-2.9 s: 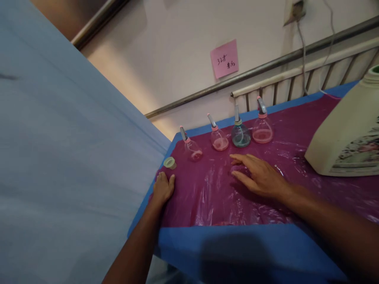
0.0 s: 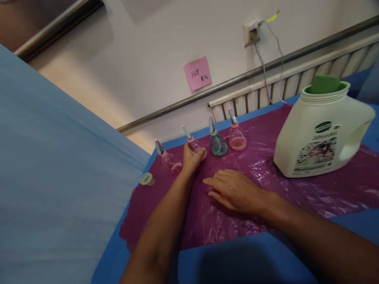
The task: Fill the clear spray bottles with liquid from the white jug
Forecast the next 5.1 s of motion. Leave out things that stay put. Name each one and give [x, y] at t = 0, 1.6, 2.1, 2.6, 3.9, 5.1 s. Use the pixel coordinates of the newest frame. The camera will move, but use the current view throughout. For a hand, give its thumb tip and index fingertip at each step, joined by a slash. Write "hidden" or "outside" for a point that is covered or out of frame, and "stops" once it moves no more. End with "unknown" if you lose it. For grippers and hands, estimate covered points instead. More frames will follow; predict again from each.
clear pink spray bottle: [197, 150] [226, 180] [227, 180] [227, 180] hidden [230, 180]
pink and grey spray head: [187, 133] [215, 162] [216, 161] [215, 159] [195, 206] [155, 213]
left hand: [203, 148]/[193, 142] [237, 189]/[226, 166] unknown
right hand: [210, 192]/[204, 185] [221, 173]/[223, 146] [220, 175]/[222, 146] [220, 174]/[222, 147] [203, 206]/[180, 192] unknown

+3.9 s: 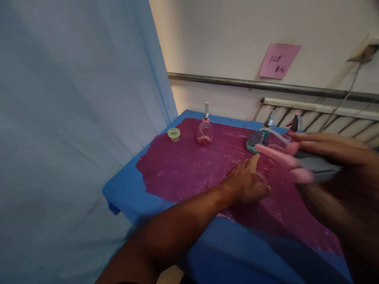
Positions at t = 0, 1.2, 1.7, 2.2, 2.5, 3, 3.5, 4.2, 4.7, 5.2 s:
clear pink spray bottle: hidden [259, 173] [258, 176] [252, 167] [249, 166] [245, 167] [248, 166] [255, 168] [251, 164] [251, 161]
pink and grey spray head: [302, 166] [177, 159] stops
white jug with green spout: outside outside outside outside outside outside [372, 178] [367, 169] [372, 165] [363, 167]

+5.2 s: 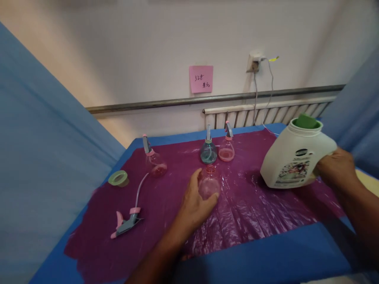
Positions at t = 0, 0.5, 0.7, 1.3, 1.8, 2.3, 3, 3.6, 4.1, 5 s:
clear pink spray bottle: [209, 183] [203, 173] [199, 171] [190, 168] [187, 172] [188, 172] [189, 171] [191, 169] [192, 166] [196, 162]
white jug with green spout: [282, 159] [281, 164] [273, 165] [261, 167] [256, 170] stops
left hand: [214, 194]/[200, 169] [203, 185]/[199, 154] [198, 183]/[198, 152] [184, 182]/[190, 157] [180, 184]/[190, 160] [177, 183]/[190, 160] [176, 180]/[191, 160] [176, 174]/[193, 157] [176, 169]/[193, 152] [178, 162]/[197, 150]

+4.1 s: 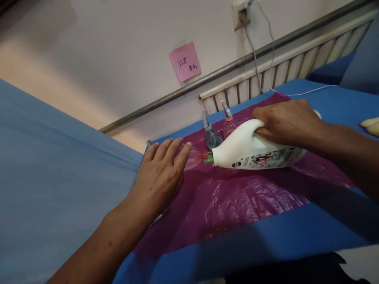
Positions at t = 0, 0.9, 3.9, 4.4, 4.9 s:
clear pink spray bottle: [192, 159] [193, 154] [227, 165] [230, 165] [224, 170]
pink and grey spray head: [159, 217] [159, 217] [159, 217] [160, 225] [146, 166]
white jug with green spout: [257, 147] [258, 146] [278, 147] stops
left hand: [177, 165]/[189, 146] [175, 159]/[192, 143] [223, 171]/[219, 160] [235, 182]/[222, 161] [232, 180]/[216, 160]
right hand: [256, 126]/[260, 124] [255, 125]/[260, 123] [185, 235]/[171, 237] [166, 221]/[167, 218] [160, 183]/[149, 169]

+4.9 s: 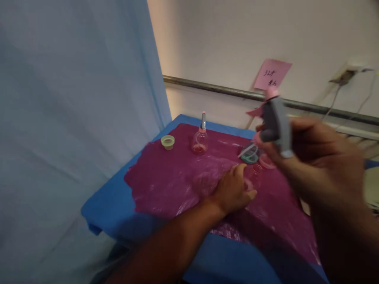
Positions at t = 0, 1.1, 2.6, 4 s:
clear pink spray bottle: [251, 180] [255, 177] [259, 175] [276, 176]
pink and grey spray head: [274, 125] [263, 154] [269, 155] [277, 154]
left hand: [255, 193]/[248, 167] [249, 189]/[248, 166] [253, 187]/[249, 167] [256, 187]/[256, 155]
right hand: [257, 148]/[267, 129] [264, 164]/[261, 154] [259, 167]/[261, 160] [254, 167]/[265, 154]

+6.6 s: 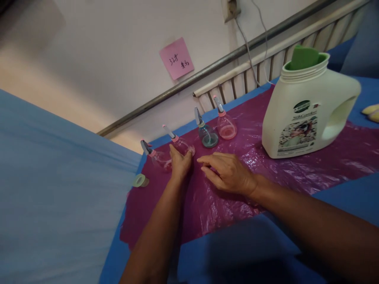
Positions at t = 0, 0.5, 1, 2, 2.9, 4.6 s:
clear teal spray bottle: [208, 136] [206, 140] [204, 146] [215, 173] [217, 173] hidden
green and grey spray head: [199, 118] [196, 120] [192, 124] [204, 153] [207, 156] [149, 226]
right hand: [203, 169]/[194, 165] [202, 169]/[195, 166] [216, 146]/[210, 140] [210, 165]/[208, 142] [210, 166]/[211, 137] [164, 206]/[141, 204]

